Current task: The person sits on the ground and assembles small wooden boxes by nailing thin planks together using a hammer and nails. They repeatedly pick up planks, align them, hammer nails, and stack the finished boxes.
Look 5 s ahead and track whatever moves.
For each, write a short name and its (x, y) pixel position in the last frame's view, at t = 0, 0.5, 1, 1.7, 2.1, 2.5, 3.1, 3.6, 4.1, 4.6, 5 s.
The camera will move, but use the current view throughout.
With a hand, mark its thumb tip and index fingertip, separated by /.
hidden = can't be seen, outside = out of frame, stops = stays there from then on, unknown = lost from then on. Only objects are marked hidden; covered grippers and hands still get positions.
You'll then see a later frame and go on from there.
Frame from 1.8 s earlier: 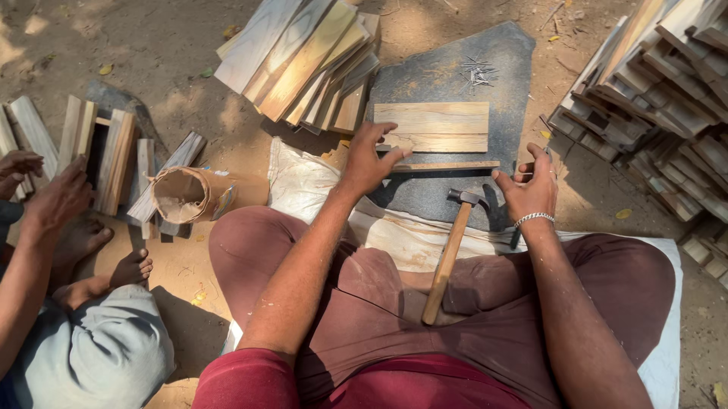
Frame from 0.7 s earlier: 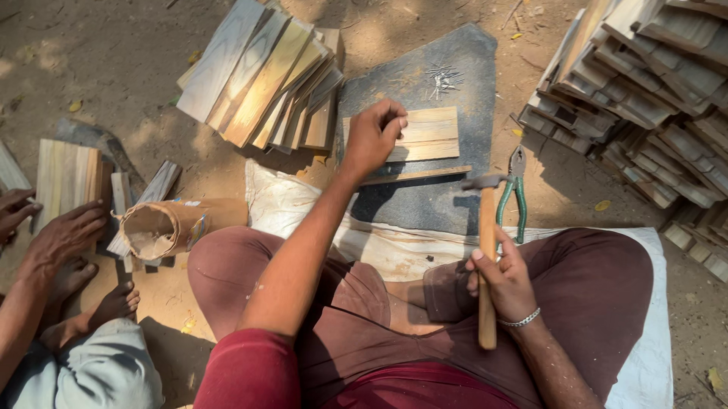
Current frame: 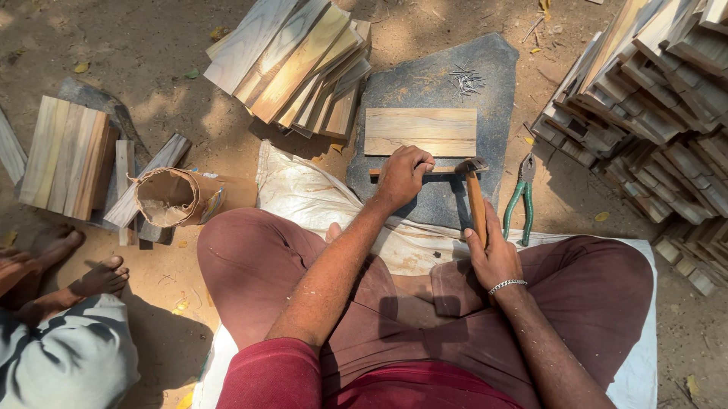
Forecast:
claw hammer with wooden handle: (477, 204) (485, 201) (486, 201) (561, 230) (458, 197) (455, 182) (472, 156) (475, 162) (472, 161) (523, 88) (470, 146)
narrow brown wooden plank: (430, 172) (426, 171) (427, 168) (428, 165) (427, 171) (422, 187) (423, 180) (426, 186) (425, 185) (421, 184) (423, 191)
narrow pale wooden plank: (422, 147) (422, 147) (422, 147) (422, 147) (422, 147) (422, 147) (420, 154) (421, 160) (424, 160) (419, 159) (421, 168)
left hand: (427, 165)/(428, 166) (426, 164)/(427, 166) (429, 167)/(428, 167) (425, 173)/(424, 153) (425, 169)/(422, 156) (420, 191)/(412, 169) (393, 174)/(379, 156) (394, 178)/(379, 163) (397, 181)/(380, 167) (415, 195)/(412, 180) (417, 201)/(413, 185)
right hand: (468, 232)/(489, 200) (476, 227)/(483, 225) (469, 220)/(481, 222) (502, 231)/(504, 231) (464, 225)/(481, 227) (454, 211)/(467, 215) (460, 178)/(474, 166) (463, 188)/(478, 175) (465, 189)/(479, 179) (491, 111)/(499, 104) (487, 164)/(488, 152)

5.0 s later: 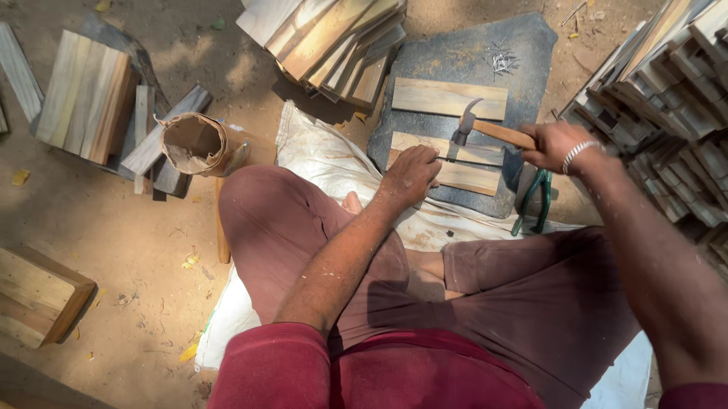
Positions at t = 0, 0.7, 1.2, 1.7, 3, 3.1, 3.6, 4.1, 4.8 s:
claw hammer with wooden handle: (502, 133) (621, 214) (492, 169) (523, 184) (657, 203) (522, 174) (574, 179) (504, 180) (500, 181)
narrow brown wooden plank: (447, 174) (459, 145) (455, 142) (450, 138) (460, 144) (457, 146) (464, 156) (466, 152) (476, 147)
narrow pale wooden plank: (447, 150) (461, 136) (457, 135) (453, 128) (464, 136) (460, 139) (465, 138) (466, 156) (475, 151)
left hand: (439, 184)/(437, 167) (417, 137)/(424, 133) (419, 137)/(428, 130) (395, 134)/(407, 129) (406, 141)/(413, 133) (402, 142)/(411, 138) (419, 166)/(434, 121) (426, 151)/(427, 151) (493, 62)/(489, 54)
right hand: (516, 154)/(519, 141) (558, 206)/(556, 196) (505, 198)/(514, 200) (509, 210)/(512, 219) (588, 214)/(587, 206) (519, 201)/(530, 203) (548, 200)/(545, 209) (496, 212)/(513, 218) (494, 210)/(510, 218)

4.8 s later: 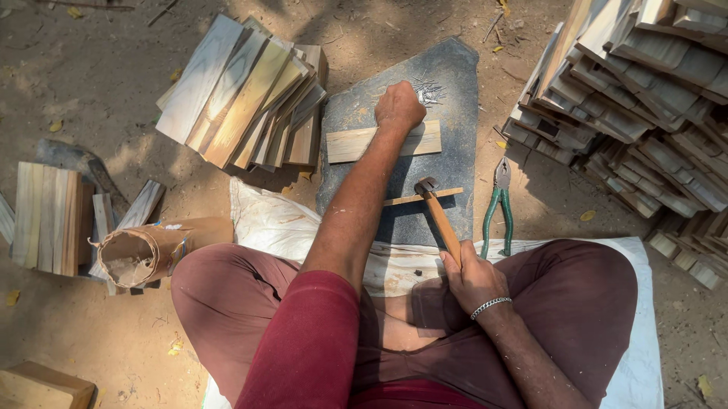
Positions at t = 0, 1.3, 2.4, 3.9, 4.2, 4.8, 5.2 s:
claw hammer with wooden handle: (442, 225) (446, 229) (470, 241) (418, 204) (436, 201) (443, 181) (446, 174)
narrow brown wooden plank: (412, 198) (405, 205) (399, 208) (396, 221) (396, 223) (397, 230) (400, 228)
narrow pale wooden plank: (412, 201) (405, 209) (401, 212) (392, 202) (394, 204) (394, 212) (397, 210)
wide pale wooden plank: (383, 142) (383, 142) (383, 142) (383, 142) (384, 152) (390, 179) (392, 179)
small metal nail: (422, 102) (400, 204) (398, 206) hidden hidden hidden hidden
left hand: (413, 108)/(408, 101) (400, 205)/(398, 204) (395, 205)/(394, 206) (392, 219)/(381, 197) (387, 194)/(377, 169) (357, 212)/(344, 192) (357, 207)/(341, 190)
right hand: (443, 256)/(463, 259) (446, 260)/(462, 264) (451, 270)/(467, 274) (419, 234)/(430, 214) (429, 228)/(438, 220) (430, 208)/(445, 188) (435, 207)/(451, 192)

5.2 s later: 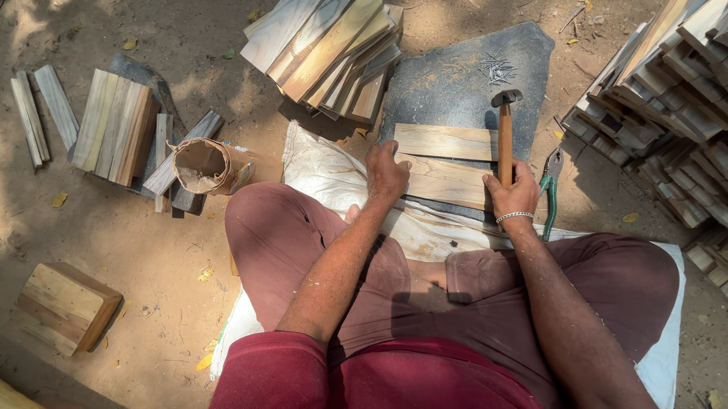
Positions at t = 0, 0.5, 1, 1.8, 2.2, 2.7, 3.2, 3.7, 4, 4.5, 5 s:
claw hammer with wooden handle: (505, 145) (524, 135) (501, 91) (553, 166) (567, 178) (616, 184) (495, 187) (612, 260) (676, 249) (646, 245) (542, 204)
narrow brown wooden plank: (446, 191) (446, 190) (447, 193) (464, 163) (463, 165) (461, 165) (462, 164) (550, 164) (596, 172) (588, 180) (491, 176)
narrow pale wooden plank: (447, 172) (449, 171) (449, 174) (465, 160) (465, 160) (465, 158) (464, 157) (556, 151) (601, 169) (598, 169) (495, 170)
wide pale wooden plank: (448, 142) (448, 140) (452, 147) (469, 155) (470, 151) (473, 150) (470, 148) (554, 132) (584, 160) (577, 153) (491, 161)
left hand: (408, 163)/(396, 143) (429, 183)/(418, 142) (432, 204)/(437, 164) (410, 162)/(415, 131) (403, 155)/(415, 149) (402, 154)/(411, 148) (406, 158)/(417, 150) (552, 152)/(557, 132) (593, 166)/(596, 157) (577, 166)/(576, 151) (430, 173)/(434, 161)
right hand: (486, 176)/(505, 164) (499, 165)/(514, 156) (522, 113)/(527, 104) (521, 170)/(531, 175) (552, 205)/(570, 185) (569, 212)/(569, 206) (509, 215)/(528, 219) (585, 271)/(575, 270) (639, 265)/(626, 265) (618, 261)/(608, 264) (536, 237)/(554, 242)

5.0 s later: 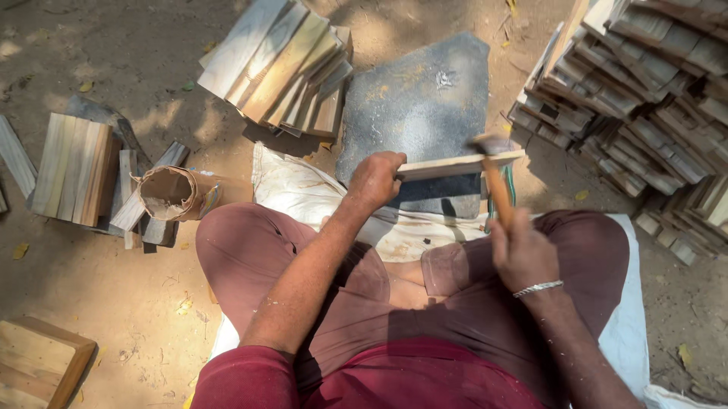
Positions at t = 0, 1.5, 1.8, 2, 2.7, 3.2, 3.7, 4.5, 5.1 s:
claw hammer with wooden handle: (498, 191) (433, 242) stops
wide pale wooden plank: (457, 161) outside hidden hidden hidden hidden hidden hidden hidden
yellow wooden plank: (286, 67) (286, 67) (286, 67) (286, 67) (275, 95) (396, 156) (402, 175) (405, 175) (406, 166)
narrow knotted wooden plank: (266, 55) (266, 55) (266, 55) (266, 55) (264, 78) (394, 135) (403, 157) (407, 157) (406, 148)
wide grey wooden plank: (241, 44) (241, 44) (241, 44) (241, 44) (240, 59) (384, 112) (401, 136) (403, 134) (401, 121)
left hand: (397, 177)/(399, 166) (378, 197)/(375, 179) (293, 109)/(240, 84) (288, 119)/(218, 96) (275, 113)/(207, 98) (374, 172)/(336, 127) (383, 189)/(352, 147) (384, 188)/(352, 137) (364, 175)/(353, 165)
right hand: (499, 222)/(516, 225) outside (612, 203)/(637, 190) (428, 131)/(433, 102) (274, 42)/(274, 12) (419, 130)/(431, 110) (417, 182)/(436, 136) (427, 185)/(449, 139) (447, 169)/(454, 155)

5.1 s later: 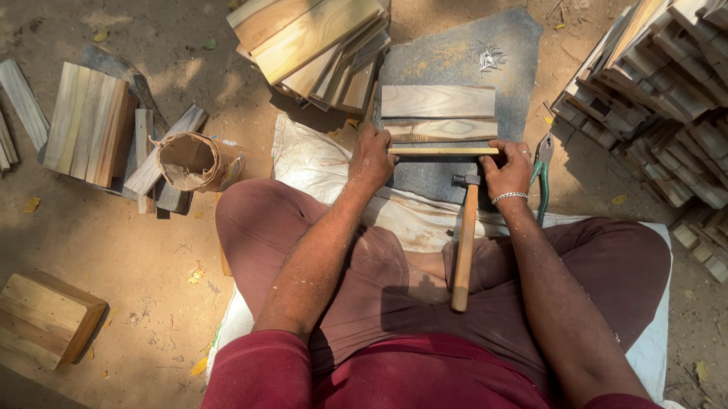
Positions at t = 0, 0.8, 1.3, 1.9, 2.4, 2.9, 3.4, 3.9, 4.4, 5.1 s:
claw hammer with wooden handle: (466, 235) (498, 230) (534, 215) (508, 187) (505, 180) (483, 180) (508, 184) (504, 177) (526, 196) (482, 174)
yellow wooden plank: (442, 151) (456, 145) (456, 145) (440, 148) (437, 149) (438, 147) (438, 151) (440, 151) (440, 150) (439, 175)
small metal nail: hidden (477, 67) (455, 90) (450, 144) (452, 146) (449, 145) (451, 147) hidden hidden hidden
left hand: (396, 157)/(387, 145) (474, 66)/(468, 63) (451, 92)/(451, 90) (451, 144)/(450, 143) (453, 146)/(452, 145) (452, 147)/(453, 145) (448, 145)/(448, 147) (451, 155)/(451, 131) (447, 158)/(446, 136) (443, 179)/(439, 149)
right hand: (484, 158)/(494, 144) (482, 227)/(513, 186) (515, 217)/(543, 190) (495, 206)/(499, 202) (493, 206)/(501, 202) (487, 208)/(501, 211) (490, 204)/(501, 205) (501, 207)/(513, 213) (496, 206)/(508, 210) (481, 202)/(496, 209)

